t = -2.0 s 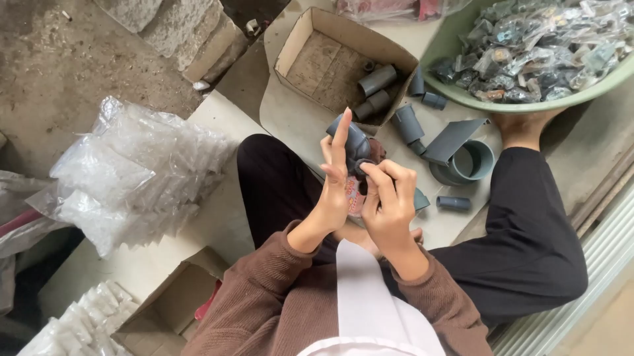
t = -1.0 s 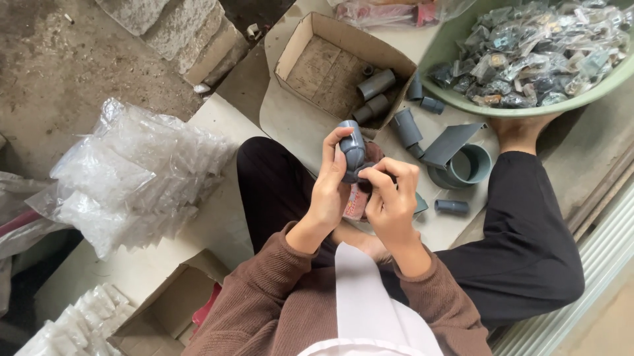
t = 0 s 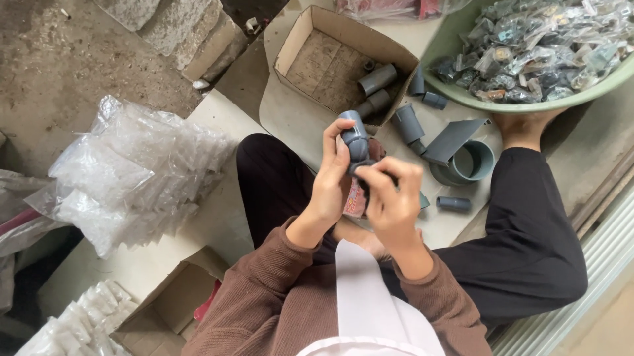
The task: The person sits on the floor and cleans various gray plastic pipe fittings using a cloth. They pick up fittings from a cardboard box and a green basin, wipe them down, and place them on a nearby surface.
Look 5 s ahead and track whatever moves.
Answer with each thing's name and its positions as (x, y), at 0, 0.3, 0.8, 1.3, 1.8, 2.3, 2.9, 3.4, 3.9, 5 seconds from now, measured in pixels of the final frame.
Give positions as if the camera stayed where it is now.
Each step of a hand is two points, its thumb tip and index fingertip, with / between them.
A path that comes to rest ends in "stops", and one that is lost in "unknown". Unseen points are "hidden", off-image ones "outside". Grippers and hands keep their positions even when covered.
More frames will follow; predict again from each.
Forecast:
gray pipe elbow: (355, 139) (345, 136) (344, 140) (346, 144) (343, 145) (350, 140) (353, 145) (354, 153) (345, 145) (358, 150)
black cloth: (363, 176) (362, 174) (359, 180) (361, 179) (360, 178) (366, 184) (368, 189) (369, 189) (360, 188) (363, 183)
left hand: (343, 146)/(354, 124) (343, 150)/(349, 126) (336, 151)/(342, 130) (329, 151)/(338, 134) (329, 156)/(337, 146) (343, 157)/(339, 141) (351, 155)/(340, 140) (338, 161)/(354, 140) (346, 160)/(341, 135) (343, 162)/(339, 137)
right hand: (376, 170)/(358, 170) (378, 167)/(365, 161) (375, 170)/(362, 166) (378, 157)/(364, 156) (377, 168)/(366, 161) (384, 175)/(364, 172) (384, 174)/(369, 174) (389, 169)/(372, 170) (379, 174)/(362, 174) (367, 171)/(377, 172)

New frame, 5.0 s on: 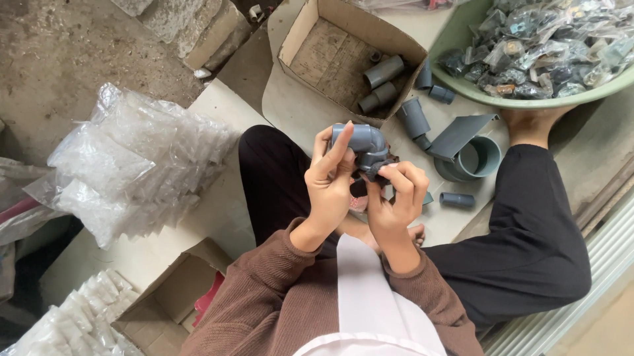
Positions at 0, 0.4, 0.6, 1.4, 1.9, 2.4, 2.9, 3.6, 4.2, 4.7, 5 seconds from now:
gray pipe elbow: (365, 144) (363, 153) (368, 151) (361, 153) (377, 160) (364, 154) (342, 145) (345, 148) (365, 162) (378, 182) (367, 165)
black cloth: (369, 178) (368, 191) (368, 191) (364, 188) (365, 189) (369, 181) (401, 171) (410, 152) stops
pink patterned cloth: (358, 202) (358, 202) (358, 202) (358, 202) (358, 202) (358, 202) (358, 202) (361, 174) (400, 157) (389, 159) (388, 164)
left hand: (349, 156)/(345, 130) (345, 152)/(335, 116) (351, 149)/(345, 114) (345, 152)/(364, 135) (365, 166)/(384, 135) (346, 149)/(367, 127) (335, 142)/(333, 135) (346, 147)/(339, 142) (364, 166)/(358, 149) (384, 187)/(387, 168) (372, 167)/(374, 159)
right hand: (373, 166)/(384, 168) (370, 177)/(387, 174) (374, 175)/(388, 175) (373, 180)/(375, 168) (386, 173)/(396, 166) (378, 168)/(383, 155) (429, 158)/(436, 156) (359, 178)/(373, 182) (400, 166)/(390, 160) (391, 172)/(382, 172) (374, 174)/(386, 161)

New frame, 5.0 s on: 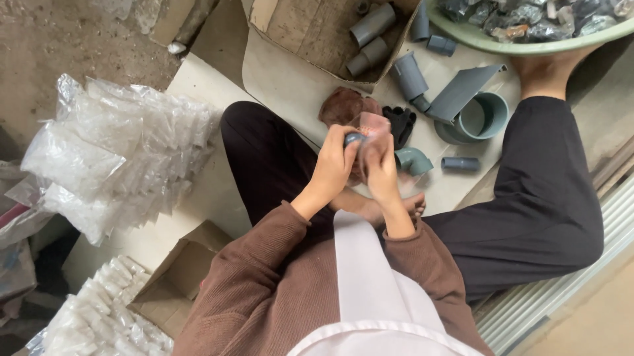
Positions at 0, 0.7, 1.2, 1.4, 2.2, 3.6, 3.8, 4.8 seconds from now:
gray pipe elbow: (354, 140) (357, 136) (373, 157) (381, 140) hidden (342, 144) (360, 143) (371, 152)
pink patterned cloth: (373, 138) (368, 145) (377, 153) (385, 149) (366, 135) (372, 121) (376, 125) (395, 136)
left hand: (355, 145)/(359, 134) (352, 125)/(354, 137) (365, 143)/(381, 139) (349, 129)/(341, 125) (363, 130)/(360, 104) (325, 137)/(343, 129) (350, 147)/(358, 133) (353, 141)/(359, 125)
right hand: (363, 148)/(378, 131) (356, 149)/(382, 132) (389, 141)/(374, 151) (403, 136)/(388, 135) (367, 151)/(373, 142) (346, 163)/(351, 155) (355, 162)/(378, 149) (385, 150)/(396, 143)

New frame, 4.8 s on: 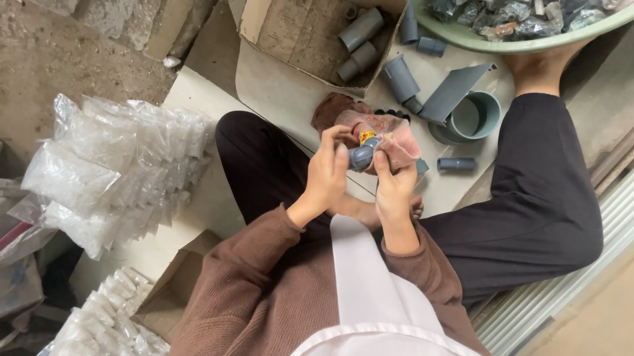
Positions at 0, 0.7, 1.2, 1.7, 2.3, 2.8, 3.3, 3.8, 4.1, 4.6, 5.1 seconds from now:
gray pipe elbow: (362, 155) (350, 164) (339, 158) (344, 151) (341, 134) (367, 144) (355, 154) (354, 169) (335, 133) (410, 93) (435, 88)
pink patterned cloth: (386, 138) (372, 139) (373, 146) (389, 143) (364, 140) (370, 132) (369, 146) (351, 188) (348, 170) (330, 145) (340, 142)
left hand: (342, 146)/(348, 130) (355, 178)/(355, 149) (328, 145)/(331, 138) (332, 141)/(336, 150) (328, 144)/(328, 141) (346, 151)/(352, 146) (349, 151)/(355, 134) (339, 158)/(352, 145) (320, 128)/(329, 110) (413, 86)/(405, 79) (445, 82)/(439, 68)
right hand: (377, 153)/(388, 145) (360, 153)/(373, 141) (364, 161)/(375, 143) (409, 144)/(397, 144) (359, 170)/(348, 183) (351, 161)/(354, 155) (364, 181)/(353, 166) (356, 154)/(344, 164) (362, 139)/(345, 144) (379, 117)/(369, 127) (396, 125)/(402, 136)

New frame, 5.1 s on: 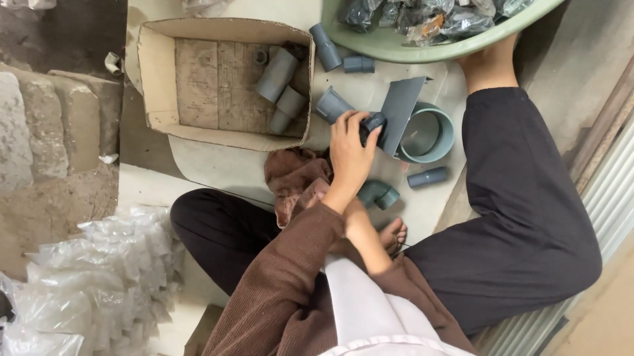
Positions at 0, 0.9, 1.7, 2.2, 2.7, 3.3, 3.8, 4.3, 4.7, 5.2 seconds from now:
gray pipe elbow: (372, 125) (364, 135) (364, 135) (364, 135) (364, 135) (364, 135) (364, 135) (362, 136) (451, 125) (441, 119)
flat gray plastic sheet: (400, 113) (413, 124) (419, 144) stops
large gray pipe reducer: (335, 106) (335, 106) (335, 106) (331, 109) (341, 106) (439, 120) (431, 119) stops
small dark gray pipe adapter: (359, 64) (359, 64) (359, 64) (367, 63) (379, 61) (459, 138) stops
small gray-green pipe fitting: (353, 152) (353, 152) (353, 152) (353, 152) (353, 152) (353, 152) (349, 148) (344, 144) (375, 171) (409, 182)
left hand: (377, 127)/(365, 115) (398, 166)/(377, 141) (359, 145)/(334, 129) (348, 111)/(315, 120) (360, 119)/(312, 96) (439, 149)/(432, 98) (356, 156)/(354, 125) (350, 152)/(342, 136) (381, 172)/(367, 149) (414, 177)/(406, 157)
right hand: (344, 180)/(355, 185) (433, 172)/(423, 171) (441, 181)/(448, 164) (347, 74)/(343, 65) (381, 73)/(387, 43) (451, 156)/(469, 129) (385, 183)/(393, 176) (366, 142)/(357, 135) (484, 155)/(474, 132) (494, 158)/(494, 122)

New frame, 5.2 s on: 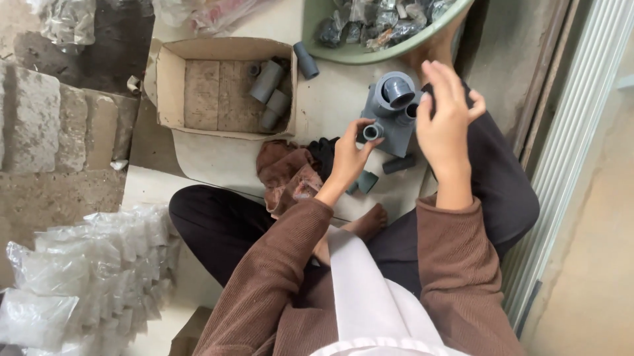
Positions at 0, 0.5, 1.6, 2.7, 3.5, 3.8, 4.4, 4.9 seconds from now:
small gray-green pipe fitting: (371, 133) (381, 122) stops
medium gray pipe coupling: (306, 60) (306, 60) (308, 60) (405, 124) stops
teal pipe elbow: (365, 182) (365, 182) (365, 182) (365, 182) (356, 181) (343, 167) (373, 170) (381, 168)
short narrow gray pipe: (398, 164) (398, 164) hidden hidden (384, 174) (369, 180) (414, 171) (411, 186)
left hand: (380, 139)/(372, 123) (357, 130)/(352, 109) (323, 110)/(310, 92) (375, 131)/(373, 112) (364, 198)/(347, 171) (353, 179)/(336, 155) (376, 185)/(370, 151) (373, 177)/(375, 153)
right hand: (429, 97)/(422, 67) (444, 98)/(436, 78) (308, 68)/(321, 58) (391, 141)/(426, 123) (382, 179)/(394, 175) (368, 188)/(375, 182) (403, 175)/(423, 173) (403, 180)/(422, 178)

